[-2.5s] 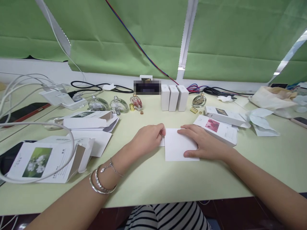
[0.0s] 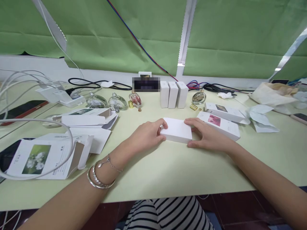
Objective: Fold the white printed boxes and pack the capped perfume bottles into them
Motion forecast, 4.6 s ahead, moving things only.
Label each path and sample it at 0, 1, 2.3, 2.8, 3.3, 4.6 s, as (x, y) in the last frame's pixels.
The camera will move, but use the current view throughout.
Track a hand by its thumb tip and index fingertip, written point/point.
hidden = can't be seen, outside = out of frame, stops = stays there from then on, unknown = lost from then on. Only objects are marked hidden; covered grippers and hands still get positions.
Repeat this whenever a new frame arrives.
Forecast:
plain white cardboard insert: (177, 130) (172, 125) (158, 118) (166, 126) (165, 129) (171, 122)
white box with pink flower print: (219, 125) (219, 125) (196, 133) (194, 134) (197, 134) (197, 129)
left hand: (163, 136)/(165, 130) (189, 148)/(191, 124) (179, 141)/(182, 125) (183, 149)/(187, 134) (185, 158)/(190, 137) (170, 131)/(161, 106)
right hand: (188, 143)/(183, 124) (183, 150)/(182, 128) (199, 154)/(188, 124) (189, 153)/(186, 119) (190, 152)/(187, 119) (192, 146)/(190, 117)

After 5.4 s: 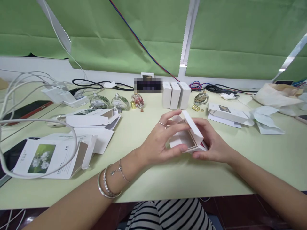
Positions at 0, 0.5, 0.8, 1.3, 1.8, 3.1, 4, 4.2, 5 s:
plain white cardboard insert: (181, 137) (181, 132) (182, 128) hidden hidden hidden hidden hidden hidden
white box with pink flower print: (196, 135) (188, 123) (184, 122) (201, 109) (203, 104) stops
pink glass perfume bottle: (138, 100) (138, 100) (138, 100) (138, 100) (138, 100) (167, 132) (168, 137) stops
small gold spray nozzle: (142, 111) (142, 111) (142, 111) (142, 111) (142, 111) (142, 111) (142, 111) (142, 111) (175, 117)
gold perfume cap: (133, 105) (133, 105) (133, 105) (133, 105) (133, 105) (133, 105) (133, 105) (140, 108) (161, 117)
left hand: (189, 149)/(192, 130) (185, 137)/(183, 117) (184, 134)/(172, 106) (174, 137)/(166, 116) (172, 141)/(173, 133) (145, 118)/(146, 110) (151, 123)/(155, 120) (140, 110)/(143, 104) (161, 118)/(164, 114)
right hand: (193, 157)/(189, 123) (198, 132)/(188, 122) (183, 140)/(180, 125) (198, 120)/(205, 117) (206, 116)/(252, 91) (173, 133)/(170, 127) (178, 123)/(172, 123) (178, 119)/(170, 116) (174, 118)/(172, 117)

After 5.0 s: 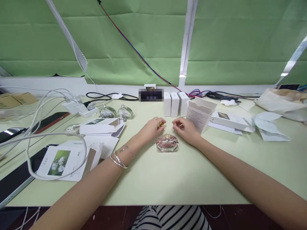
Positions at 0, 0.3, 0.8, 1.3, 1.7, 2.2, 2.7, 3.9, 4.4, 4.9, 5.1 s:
pink glass perfume bottle: (167, 144) (167, 144) (172, 139) (173, 139) (173, 139) (174, 140) (173, 140) (173, 140) (174, 140) (171, 139) (171, 139)
small gold spray nozzle: (174, 125) (176, 127) (172, 127) (169, 130) (170, 130) (170, 132) (171, 131) (172, 131) stops
left hand: (162, 126)/(165, 122) (164, 130)/(168, 125) (175, 139)/(176, 133) (177, 139)/(174, 137) (177, 140)/(174, 136) (177, 140)/(174, 138) (177, 140)/(175, 137) (177, 140)/(176, 136) (177, 141)/(177, 136) (160, 126)/(164, 118) (160, 130)/(164, 124)
right hand: (174, 126)/(172, 125) (174, 124)/(174, 121) (174, 128)/(174, 123) (173, 131)/(170, 130) (175, 130)/(171, 131) (176, 131)/(172, 132) (175, 131)/(172, 131) (176, 130)/(172, 131) (175, 131)/(173, 132) (179, 124)/(175, 120) (179, 122)/(175, 122)

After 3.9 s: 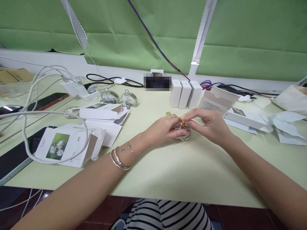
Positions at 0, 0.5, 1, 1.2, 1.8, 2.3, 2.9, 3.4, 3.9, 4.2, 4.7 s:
white box with pink flower print: (216, 102) (216, 102) (216, 102) (216, 102) (216, 102) (216, 102) (216, 102) (216, 102) (198, 107) (191, 108) (191, 116)
pink glass perfume bottle: (182, 132) (183, 132) (180, 131) (180, 131) (180, 131) (180, 128) (180, 128) (179, 127) (179, 129) (179, 131) (178, 125)
gold perfume cap: (168, 114) (168, 114) (168, 114) (167, 116) (187, 117) (183, 118) (182, 118) (181, 118) (180, 117) (180, 123) (170, 114)
left hand: (187, 132)/(185, 129) (187, 133)/(186, 129) (167, 116)/(172, 108) (166, 120)/(171, 115) (183, 124)/(186, 115) (184, 138)/(180, 106) (182, 138)/(179, 106) (182, 136)/(181, 110) (181, 136)/(183, 126) (181, 139)/(184, 129) (185, 134)/(182, 118)
right hand: (188, 122)/(183, 122) (187, 123)/(184, 124) (192, 116)/(186, 110) (191, 113)/(185, 113) (192, 113)/(185, 114) (182, 135)/(180, 111) (182, 133)/(179, 113) (182, 130)/(177, 113) unknown

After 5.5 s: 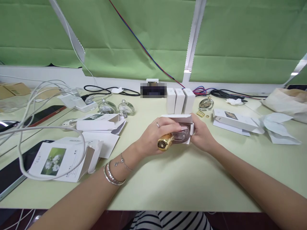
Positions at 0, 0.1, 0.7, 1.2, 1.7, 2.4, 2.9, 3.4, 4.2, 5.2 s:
white box with pink flower print: (184, 127) (183, 127) (180, 126) (178, 128) (178, 128) stops
pink glass perfume bottle: (177, 134) (178, 133) (178, 126) hidden hidden hidden hidden hidden hidden hidden
gold perfume cap: (164, 143) (166, 137) (169, 126) hidden hidden hidden hidden hidden hidden hidden
left hand: (177, 142)/(182, 129) (179, 142)/(183, 129) (174, 130)/(176, 125) (169, 132)/(175, 123) (168, 126)/(173, 122) (167, 123)/(170, 117) (167, 123)/(168, 114) (167, 122)/(171, 120) (168, 122)/(161, 111) (167, 120)/(168, 115)
right hand: (185, 134)/(184, 126) (185, 134)/(183, 126) (181, 134)/(181, 123) (180, 134)/(178, 119) (189, 127)/(195, 109) (189, 126)/(190, 112) (189, 126)/(193, 116) (188, 125)/(198, 114) (188, 126)/(188, 119) (196, 116)/(190, 124)

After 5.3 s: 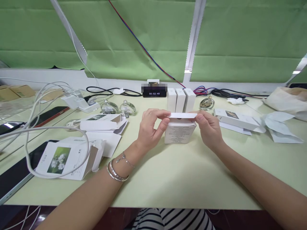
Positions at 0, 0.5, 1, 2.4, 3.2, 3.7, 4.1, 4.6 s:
white box with pink flower print: (180, 129) (179, 129) (180, 129) (162, 98) (164, 99) stops
white box with yellow flower print: (236, 119) (236, 119) (236, 119) (236, 119) (232, 118) (182, 131) (186, 128) (183, 129)
left hand: (168, 119)/(170, 117) (168, 120)/(170, 118) (169, 121)/(172, 122) (162, 125)/(162, 115) (165, 123)/(164, 114) (169, 120)/(168, 117) (182, 139)/(175, 122) (179, 137)/(174, 121)
right hand: (197, 114)/(190, 123) (193, 117)/(196, 119) (193, 119)/(191, 121) (163, 101)/(157, 92) (228, 121)/(234, 109) (182, 143)/(180, 126) (201, 118)/(194, 115) (199, 126)/(192, 117)

